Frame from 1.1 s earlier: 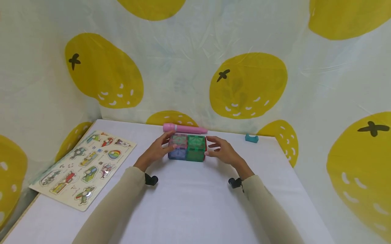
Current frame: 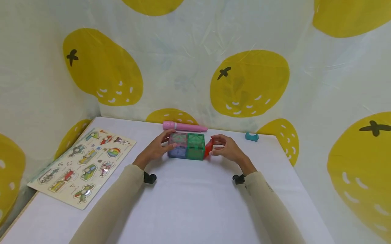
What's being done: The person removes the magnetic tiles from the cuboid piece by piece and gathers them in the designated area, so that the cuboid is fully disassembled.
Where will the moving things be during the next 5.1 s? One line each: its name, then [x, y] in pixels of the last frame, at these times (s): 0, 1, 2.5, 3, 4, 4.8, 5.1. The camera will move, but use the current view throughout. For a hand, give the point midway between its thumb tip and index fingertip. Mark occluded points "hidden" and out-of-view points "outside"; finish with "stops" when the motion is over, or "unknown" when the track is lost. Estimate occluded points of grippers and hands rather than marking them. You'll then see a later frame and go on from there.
red square magnetic tile: [208, 148] [215, 142] hidden hidden [215, 143] stops
green square magnetic tile: [195, 140] [195, 140] [195, 140] [196, 141] [209, 133] [238, 141] [239, 143]
right hand: [214, 145] [225, 141] [208, 141] [207, 142] [221, 134] [251, 141] [252, 143]

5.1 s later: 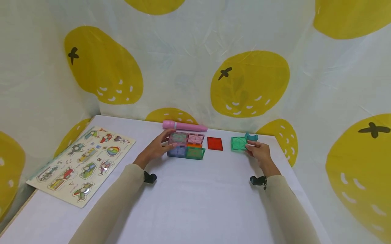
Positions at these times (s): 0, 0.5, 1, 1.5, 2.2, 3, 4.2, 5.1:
green square magnetic tile: [195, 154] [195, 154] [195, 154] [195, 154] [196, 153] [234, 146] [261, 148] [259, 150]
right hand: [252, 143] [252, 146] [233, 144] [209, 150] [209, 151] [250, 147] [273, 152] [248, 142]

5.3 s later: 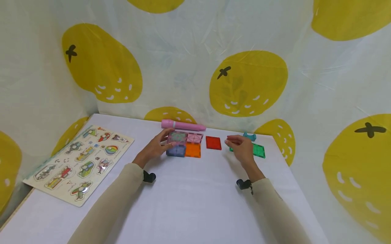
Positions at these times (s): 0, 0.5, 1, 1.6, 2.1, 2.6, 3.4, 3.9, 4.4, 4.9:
pink square magnetic tile: [194, 138] [194, 138] [193, 138] [202, 133] [214, 141] [219, 156] [217, 165] stops
right hand: [231, 139] [206, 135] [197, 134] [211, 129] [227, 139] [231, 153] [231, 163] [217, 155] [198, 150] [193, 150]

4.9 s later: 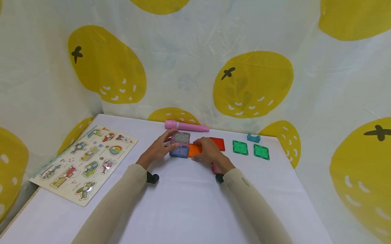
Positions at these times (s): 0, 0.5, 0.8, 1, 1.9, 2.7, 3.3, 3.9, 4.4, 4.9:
orange square magnetic tile: [195, 150] [197, 151] [206, 150] [215, 152] [244, 163] [247, 169] stops
right hand: [196, 151] [199, 151] [207, 151] [216, 153] [244, 165] [245, 163] [218, 150] [193, 140] [190, 141] [191, 138]

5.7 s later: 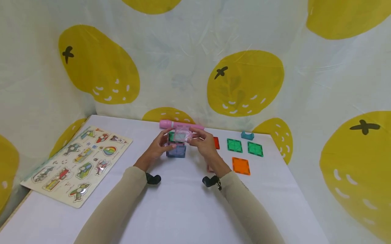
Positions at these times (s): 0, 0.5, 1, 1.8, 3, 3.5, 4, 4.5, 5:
pink square magnetic tile: [183, 136] [195, 137] [214, 141] [246, 154] [263, 169] stops
right hand: [193, 133] [204, 136] [224, 140] [258, 154] [276, 169] [252, 156] [218, 151] [192, 149] [189, 149]

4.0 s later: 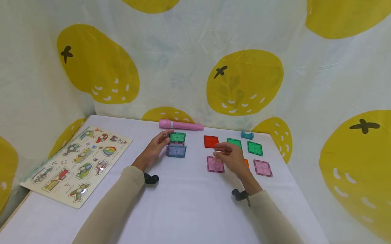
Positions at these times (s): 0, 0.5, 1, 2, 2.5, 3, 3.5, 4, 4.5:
blue square magnetic tile: [177, 152] [177, 152] [177, 152] [209, 166] [218, 178] [219, 183] stops
right hand: [218, 150] [192, 148] [189, 149] [222, 161] [232, 171] [231, 176] [230, 166] [203, 149] [189, 135]

